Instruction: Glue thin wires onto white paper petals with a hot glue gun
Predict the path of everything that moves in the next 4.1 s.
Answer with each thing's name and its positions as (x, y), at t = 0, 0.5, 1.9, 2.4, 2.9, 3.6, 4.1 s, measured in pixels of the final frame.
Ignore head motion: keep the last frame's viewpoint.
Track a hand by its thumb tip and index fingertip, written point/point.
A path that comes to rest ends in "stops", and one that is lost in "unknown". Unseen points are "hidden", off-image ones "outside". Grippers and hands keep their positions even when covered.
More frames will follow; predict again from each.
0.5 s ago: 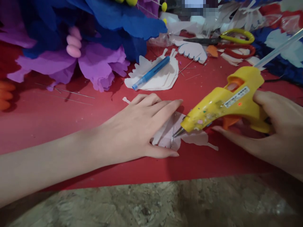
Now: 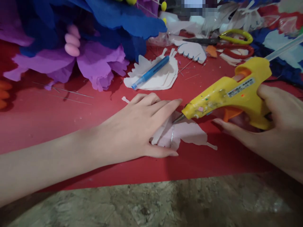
yellow hot glue gun: (234, 93) (234, 93) (240, 85) (279, 56) (251, 72) (248, 74) (248, 74)
white paper petal cutout: (174, 131) (175, 131) (175, 129) (164, 126) (177, 131) (180, 128) (179, 127)
left hand: (176, 151)/(180, 105) (175, 152)/(180, 105) (179, 159)/(181, 105) unknown
right hand: (217, 120)/(239, 93) (216, 116)/(237, 94) (235, 110)/(250, 81) (281, 79)/(256, 80) (238, 87)/(249, 81) (233, 86)/(247, 84) (233, 85)/(247, 85)

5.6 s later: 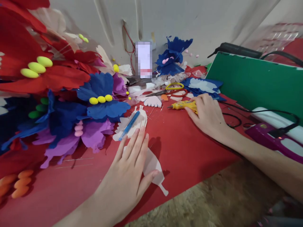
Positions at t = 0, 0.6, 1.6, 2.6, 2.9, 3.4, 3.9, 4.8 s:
white paper petal cutout: (151, 164) (153, 166) (153, 167) (147, 169) (148, 168) (147, 169) (148, 169) (142, 163)
thin metal wire: (151, 112) (151, 112) hidden (155, 161) (155, 165) (155, 168) (154, 166) (150, 161)
left hand: (157, 171)/(151, 138) (161, 182)/(155, 148) (152, 172)/(153, 147) (153, 187)/(154, 159) (153, 188)/(154, 159) (153, 186)/(155, 159) (152, 185)/(154, 160) (147, 161)/(151, 167)
right hand: (185, 108)/(191, 103) (161, 112)/(163, 114) (161, 105)/(160, 107) (160, 158)/(159, 160) (161, 155)/(160, 155) (160, 151)/(159, 154) (159, 150)/(159, 152) (156, 157)/(154, 158)

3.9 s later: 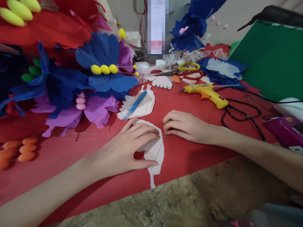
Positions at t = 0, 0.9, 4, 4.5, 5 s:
white paper petal cutout: (155, 149) (151, 140) stops
scissors with red and yellow handles: (178, 72) (178, 72) hidden (187, 84) (195, 68)
thin metal wire: (160, 147) (158, 141) (173, 67) (172, 74) (170, 75)
left hand: (157, 164)/(160, 141) (156, 141)/(160, 147) (171, 64)/(177, 63) (170, 69)/(162, 75) (167, 69)/(156, 76)

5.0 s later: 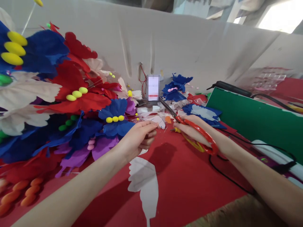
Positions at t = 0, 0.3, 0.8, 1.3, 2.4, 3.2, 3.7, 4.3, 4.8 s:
white paper petal cutout: (146, 180) (146, 180) (146, 180) (146, 180) (151, 185) (152, 186) (153, 184) (151, 183) (150, 183)
scissors with red and yellow handles: (179, 119) (181, 111) (171, 114) (172, 117) stops
thin metal wire: (160, 127) (164, 131) (153, 137) (153, 171) (167, 188) (166, 181) (161, 173) (161, 183) (157, 184)
left hand: (158, 125)/(150, 133) (162, 131)/(162, 135) (151, 141)/(151, 135) (153, 175)/(150, 154) (146, 182)/(154, 180) (147, 183)/(153, 179) (147, 184)/(152, 174) (143, 177)/(149, 177) (144, 177)/(148, 177)
right hand: (173, 123)/(180, 131) (182, 115)/(177, 111) (168, 115)/(167, 113) (156, 176)/(155, 180) (177, 170)/(170, 176) (174, 170)/(169, 172) (170, 168)/(165, 169) (163, 171)/(161, 176) (167, 207)/(162, 206)

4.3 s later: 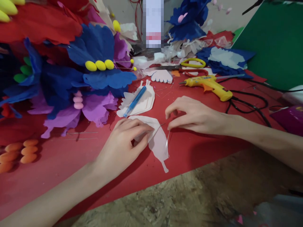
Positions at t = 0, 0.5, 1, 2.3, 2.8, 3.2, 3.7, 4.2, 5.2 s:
right hand: (172, 125)/(168, 131) (177, 157)/(170, 156) (179, 154)/(179, 152) (194, 71)/(195, 75) (184, 64)/(179, 63) (174, 84)/(175, 88) (160, 159)/(168, 120) (162, 154)/(163, 123) (167, 149)/(160, 120)

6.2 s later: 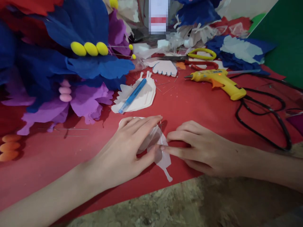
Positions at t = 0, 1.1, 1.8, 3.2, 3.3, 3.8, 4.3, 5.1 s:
yellow hot glue gun: (219, 80) (219, 80) (219, 80) (219, 80) (219, 80) (219, 80) (219, 80) (227, 70)
white paper petal cutout: (156, 140) (157, 145) stops
thin metal wire: (162, 137) (163, 142) (164, 144) (164, 143) (164, 144) stops
left hand: (154, 142)/(162, 122) (165, 160)/(164, 125) (166, 160)/(165, 125) (168, 159)/(164, 125) (168, 160)/(163, 126) (166, 159)/(163, 127) stops
right hand: (181, 157)/(161, 152) (182, 158)/(166, 156) (181, 153)/(166, 148) (182, 153)/(167, 149) (181, 153)/(166, 149) (181, 152)/(167, 149) (185, 143)/(171, 139) (230, 83)/(234, 79)

